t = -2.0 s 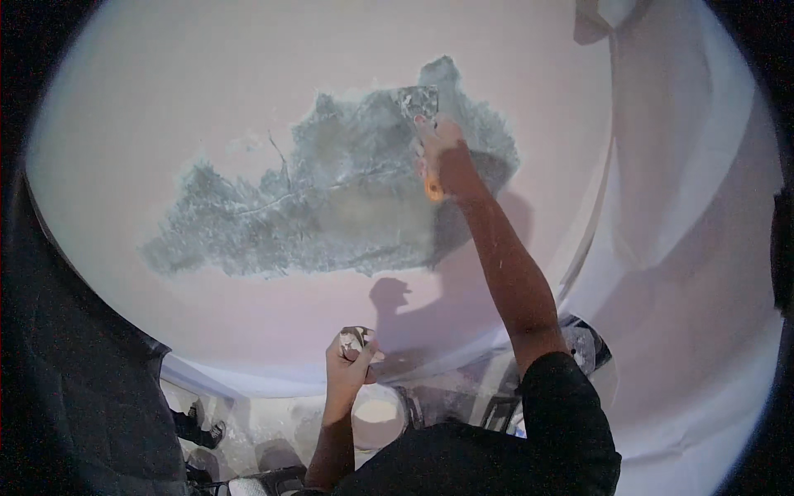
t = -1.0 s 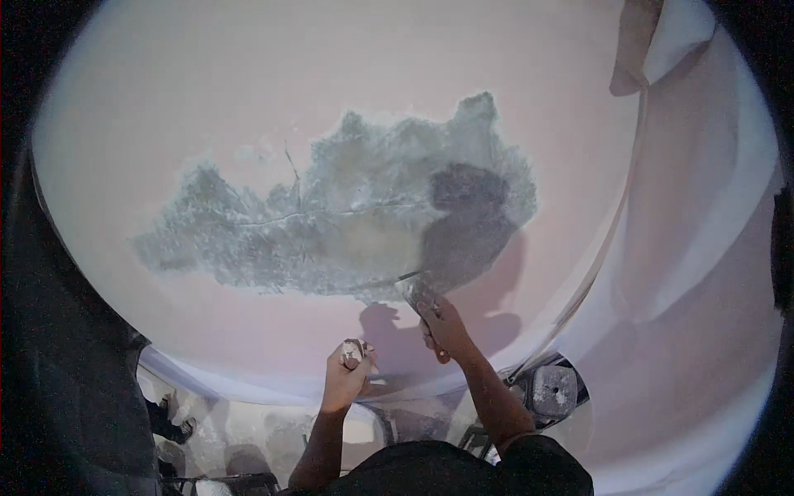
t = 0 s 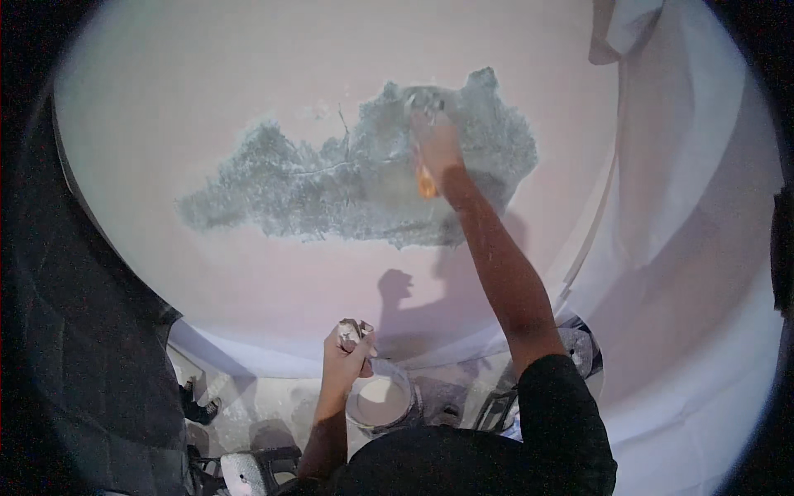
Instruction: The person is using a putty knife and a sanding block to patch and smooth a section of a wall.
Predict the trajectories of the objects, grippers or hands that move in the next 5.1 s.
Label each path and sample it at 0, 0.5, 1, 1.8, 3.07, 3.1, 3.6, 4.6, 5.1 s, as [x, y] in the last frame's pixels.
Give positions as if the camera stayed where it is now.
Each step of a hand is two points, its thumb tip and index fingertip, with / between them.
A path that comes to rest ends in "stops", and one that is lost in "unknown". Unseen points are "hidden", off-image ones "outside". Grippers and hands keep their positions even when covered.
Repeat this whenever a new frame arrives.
putty knife with orange handle: [427, 131] [428, 405] [430, 438] [530, 290] [430, 150] [432, 150] [430, 155] [431, 140] [432, 137]
sanding block: [355, 337] [378, 387] [402, 432] [329, 271] [380, 129] [379, 130] [363, 156] [361, 136] [362, 138]
left hand: [373, 334]/[367, 333] [381, 373]/[387, 381] [407, 430]/[399, 419] [323, 261]/[322, 249] [391, 124]/[379, 121] [391, 123]/[379, 119] [370, 130]/[364, 132] [379, 136]/[371, 137] [377, 137]/[372, 137]
right hand: [413, 116]/[414, 127] [419, 413]/[421, 402] [421, 444]/[427, 437] [518, 303]/[527, 295] [438, 146]/[428, 157] [438, 144]/[428, 154] [427, 149]/[423, 162] [422, 126]/[420, 140] [423, 123]/[423, 139]

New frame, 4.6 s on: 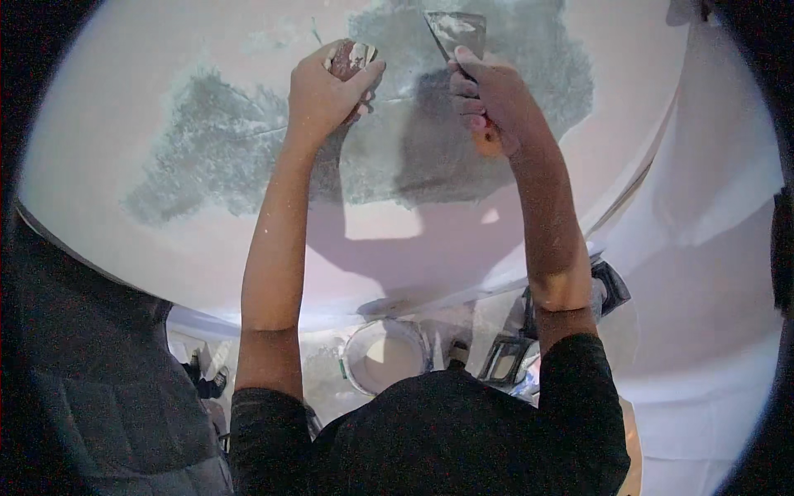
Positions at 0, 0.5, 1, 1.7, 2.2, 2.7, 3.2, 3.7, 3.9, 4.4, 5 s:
putty knife with orange handle: [469, 72] [471, 67] [478, 70] [483, 66] [492, 66] [490, 64] [500, 227] [439, 347] [452, 358] [516, 338] [517, 317]
sanding block: [351, 64] [353, 68] [339, 76] [345, 77] [344, 70] [356, 70] [367, 171] [393, 332] [405, 347] [470, 332] [491, 317]
left hand: [382, 64]/[367, 65] [378, 65]/[369, 65] [370, 71]/[359, 72] [368, 73]/[355, 79] [371, 68]/[361, 76] [380, 69]/[365, 80] [382, 180]/[379, 161] [387, 320]/[393, 289] [420, 343]/[423, 323] [479, 326]/[473, 326] [481, 294]/[493, 294]
right hand: [456, 49]/[450, 70] [455, 45]/[455, 69] [465, 49]/[466, 73] [467, 35]/[475, 48] [473, 30]/[487, 48] [472, 34]/[478, 61] [485, 208]/[485, 205] [417, 345]/[420, 322] [433, 360]/[438, 337] [510, 347]/[510, 328] [519, 319]/[509, 311]

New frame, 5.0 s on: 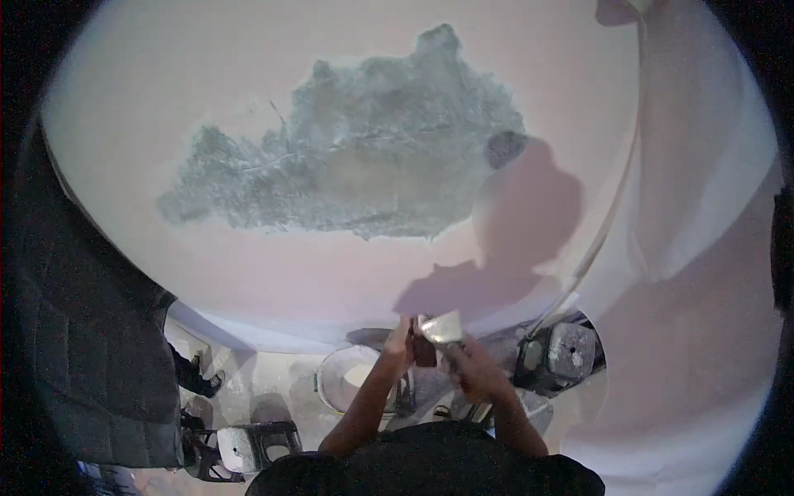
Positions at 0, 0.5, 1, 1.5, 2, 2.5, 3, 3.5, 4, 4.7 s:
putty knife with orange handle: [452, 346] [356, 365] [406, 219] [325, 194] [318, 196] [309, 182] [300, 176] [302, 175] [298, 168] [301, 179]
sanding block: [422, 341] [315, 363] [214, 358] [216, 341] [240, 325] [271, 306] [249, 299] [250, 298] [249, 301] [223, 208]
left hand: [413, 318]/[428, 321] [321, 355]/[320, 353] [211, 349]/[211, 349] [215, 332]/[216, 336] [239, 317]/[239, 323] [275, 299]/[269, 306] [252, 291]/[246, 298] [253, 290]/[251, 294] [251, 290]/[250, 294] [225, 203]/[225, 206]
right hand: [449, 347]/[448, 341] [369, 383]/[372, 382] [401, 240]/[412, 234] [319, 216]/[332, 190] [318, 213]/[316, 183] [312, 212]/[311, 177] [299, 208]/[302, 174] [299, 207]/[304, 175] [294, 205]/[303, 169] [299, 210]/[305, 175]

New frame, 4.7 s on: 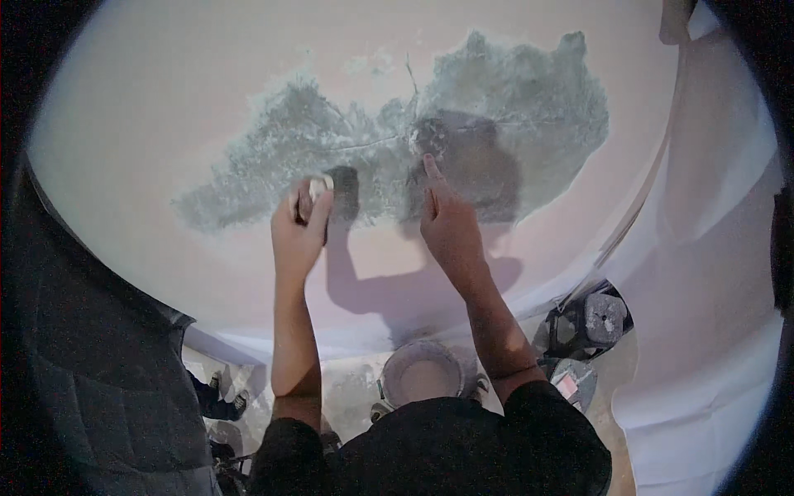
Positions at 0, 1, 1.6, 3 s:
putty knife with orange handle: [429, 161] [423, 147] [446, 221] [494, 468]
sanding block: [316, 198] [332, 149] [337, 215] [447, 457]
left hand: [323, 192]/[317, 197] [354, 141]/[342, 148] [343, 197]/[340, 208] [449, 457]/[445, 441]
right hand: [427, 197]/[434, 156] [421, 182]/[430, 140] [457, 251]/[463, 234] [501, 476]/[506, 463]

